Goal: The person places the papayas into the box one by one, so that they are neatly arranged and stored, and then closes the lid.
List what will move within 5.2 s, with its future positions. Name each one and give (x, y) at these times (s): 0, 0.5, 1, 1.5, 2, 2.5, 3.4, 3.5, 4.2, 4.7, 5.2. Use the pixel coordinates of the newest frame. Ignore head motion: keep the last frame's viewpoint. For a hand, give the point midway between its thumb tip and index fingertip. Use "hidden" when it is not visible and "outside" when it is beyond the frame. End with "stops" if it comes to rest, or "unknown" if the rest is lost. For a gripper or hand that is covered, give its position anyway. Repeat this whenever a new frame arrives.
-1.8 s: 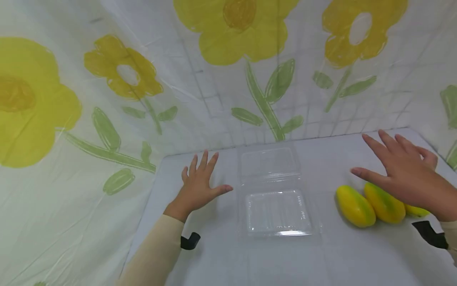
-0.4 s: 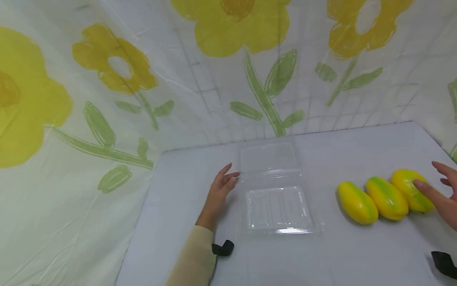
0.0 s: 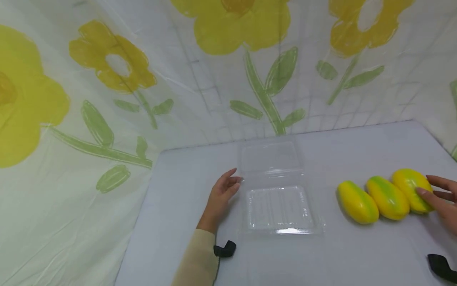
yellow-green papaya: (412, 190) (413, 191) (414, 190) (420, 185) (414, 178) (390, 175) (316, 182) (310, 181) (277, 183) (265, 189) (262, 193)
right hand: (427, 181) (424, 183) (426, 183) (432, 179) (421, 171) (391, 168) (312, 183) (305, 182) (273, 184) (261, 190) (257, 195)

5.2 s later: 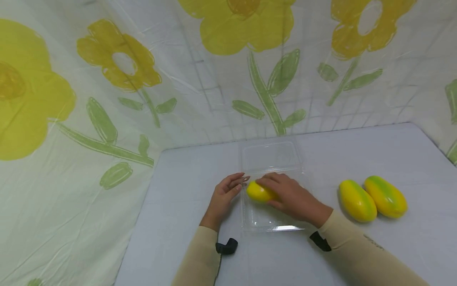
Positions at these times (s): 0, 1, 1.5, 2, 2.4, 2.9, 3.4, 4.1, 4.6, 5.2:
right hand: (259, 193) (260, 193) (264, 192) (277, 187) (293, 180) (312, 176) (332, 172) (365, 165) (378, 170) (380, 182)

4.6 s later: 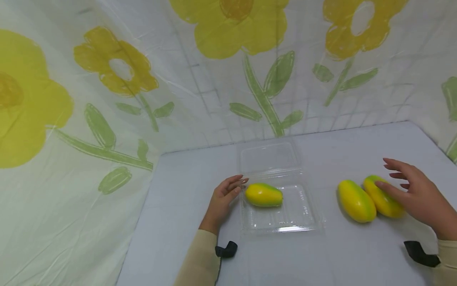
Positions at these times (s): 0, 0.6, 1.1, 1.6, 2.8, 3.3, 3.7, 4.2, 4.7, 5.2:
yellow-green papaya: (384, 198) (383, 197) (383, 197) (385, 194) (389, 188) (388, 186) (388, 184) (385, 181) (375, 181) (350, 186)
right hand: (377, 169) (379, 181) (379, 183) (382, 181) (386, 177) (385, 176) (384, 175) (379, 172) (367, 177) (342, 184)

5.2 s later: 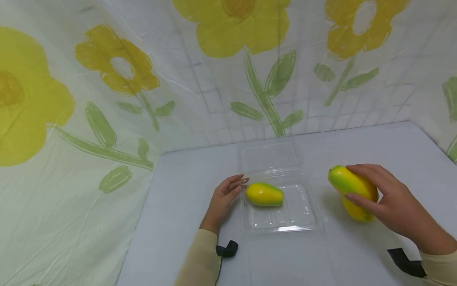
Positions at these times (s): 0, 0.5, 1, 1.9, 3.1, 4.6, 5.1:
yellow-green papaya: (353, 185) (328, 191) (305, 200) (277, 210) (268, 213) stops
right hand: (344, 184) (318, 192) (295, 200) (268, 213) (258, 214) (272, 205) (285, 193)

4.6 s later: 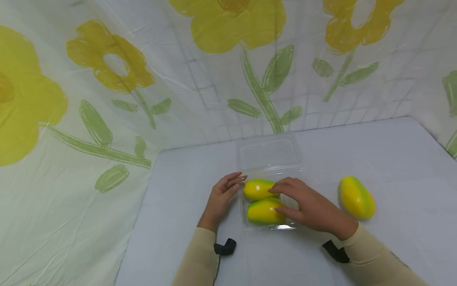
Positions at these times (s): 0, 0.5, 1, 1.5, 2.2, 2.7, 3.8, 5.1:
right hand: (270, 203) (283, 191) (300, 184) (315, 182) (333, 183) (335, 187) stops

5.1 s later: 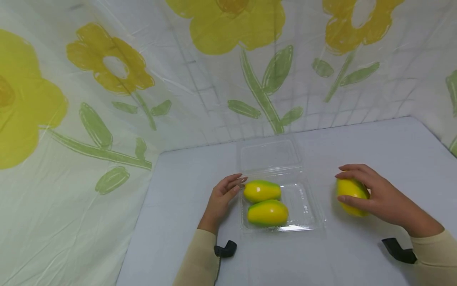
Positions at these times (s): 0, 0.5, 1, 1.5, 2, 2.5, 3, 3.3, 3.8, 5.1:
yellow-green papaya: (353, 196) (346, 195) (334, 194) (318, 197) (306, 200) (298, 201) stops
right hand: (335, 190) (328, 192) (316, 192) (301, 197) (291, 202) (282, 202) (280, 204) (279, 204) (277, 205) (280, 198)

